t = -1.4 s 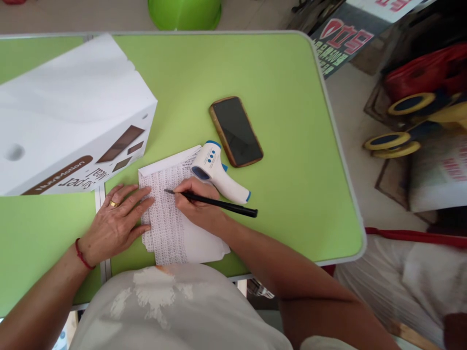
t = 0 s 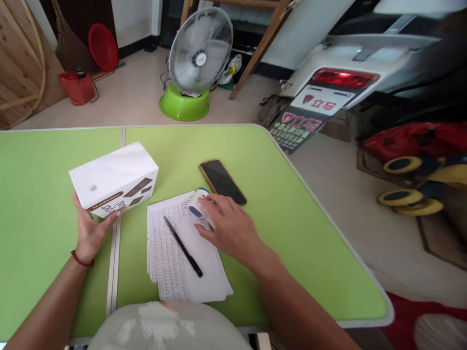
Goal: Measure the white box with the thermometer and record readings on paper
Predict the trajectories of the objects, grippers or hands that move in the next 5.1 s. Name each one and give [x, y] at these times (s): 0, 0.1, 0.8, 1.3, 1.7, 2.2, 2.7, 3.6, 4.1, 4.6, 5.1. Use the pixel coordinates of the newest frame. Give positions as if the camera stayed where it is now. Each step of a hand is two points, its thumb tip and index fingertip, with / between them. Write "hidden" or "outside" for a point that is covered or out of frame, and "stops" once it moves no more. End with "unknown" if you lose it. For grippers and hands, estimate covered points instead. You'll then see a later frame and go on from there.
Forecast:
white Super Meal box: [117, 182] [117, 182] [145, 201] [146, 200] [145, 201] [144, 201] [144, 200] [145, 201] [131, 186] [126, 175] [120, 175]
white and blue infrared thermometer: [202, 205] [203, 206] [194, 233] [169, 220] [167, 220] [168, 220] [168, 221] [168, 222] [191, 211] [197, 206] [196, 207]
right hand: [198, 220]/[196, 205] [204, 220]/[209, 204] [179, 261]/[180, 256] [155, 234]/[159, 230] [153, 235]/[158, 239] [153, 234]/[159, 240] [153, 235]/[159, 242] [153, 237]/[159, 243] [184, 233]/[187, 225] [196, 217]/[199, 204] [194, 225]/[194, 213]

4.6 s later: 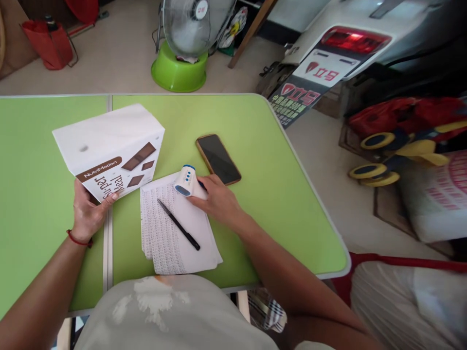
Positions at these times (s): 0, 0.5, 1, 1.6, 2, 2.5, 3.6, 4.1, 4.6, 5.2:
black pen: [179, 225] [179, 225] [177, 214] [199, 211] stops
left hand: [120, 192]/[100, 172] [116, 190]/[92, 170] [126, 216]/[132, 215] [152, 234]/[157, 217] stops
right hand: [189, 195]/[192, 182] [187, 202]/[187, 190] [176, 203]/[163, 195] [170, 201]/[167, 198] [170, 201]/[171, 205] stops

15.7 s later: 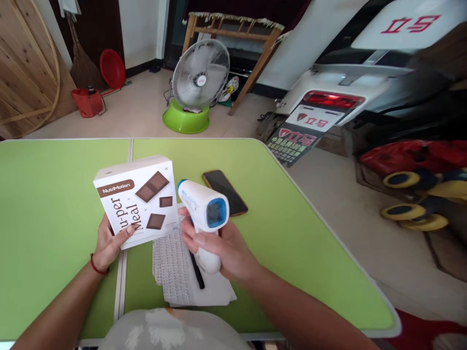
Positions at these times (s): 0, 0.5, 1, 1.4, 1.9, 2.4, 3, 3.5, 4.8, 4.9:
white Super Meal box: [139, 201] [154, 211] [153, 210] [152, 210] [151, 209] [151, 209] [149, 208] [140, 194] [127, 181] [129, 180]
white and blue infrared thermometer: [204, 218] [174, 228] [174, 226] [175, 227] [174, 226] [174, 227] [172, 227] [200, 211] [207, 214] [207, 214]
left hand: [132, 226]/[125, 210] [144, 231]/[136, 215] [143, 229]/[137, 214] [144, 229]/[137, 214] [143, 228]/[137, 213] [144, 229]/[137, 214] [141, 231]/[137, 213] [139, 224]/[128, 200] [132, 214]/[122, 195] [133, 213]/[126, 200]
right hand: [189, 234]/[181, 219] [158, 241]/[162, 238] [157, 241]/[163, 242] [157, 240]/[163, 241] [157, 240]/[164, 242] [157, 241]/[165, 244] [151, 245]/[160, 244] [190, 231]/[192, 223] [157, 241]/[163, 208] [157, 243]/[163, 210]

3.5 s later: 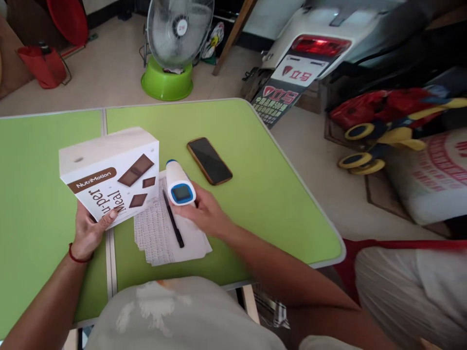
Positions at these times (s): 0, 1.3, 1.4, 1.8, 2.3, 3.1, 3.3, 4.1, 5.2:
white Super Meal box: [114, 176] [96, 163] [99, 162] [108, 153] [111, 155] [108, 151] [108, 151] [109, 150] [114, 146]
white and blue infrared thermometer: [180, 186] [189, 187] stops
black pen: [174, 220] [174, 220] [174, 220] [174, 220] [174, 220] [180, 211] [200, 212] [195, 211] [188, 209]
left hand: [117, 209]/[101, 185] [107, 199]/[93, 180] [110, 198]/[101, 185] [106, 197]/[91, 179] [113, 204]/[96, 183] [146, 232]/[143, 214] [114, 208]/[94, 192] [127, 214]/[115, 191] [150, 241]/[153, 223]
right hand: [172, 207]/[174, 198] [141, 221]/[144, 187] [142, 223]/[145, 188] [142, 223]/[145, 188] [149, 222]/[149, 194] [170, 211]/[170, 190] [177, 202]/[172, 199] [169, 208]/[166, 204] [166, 207]/[166, 210]

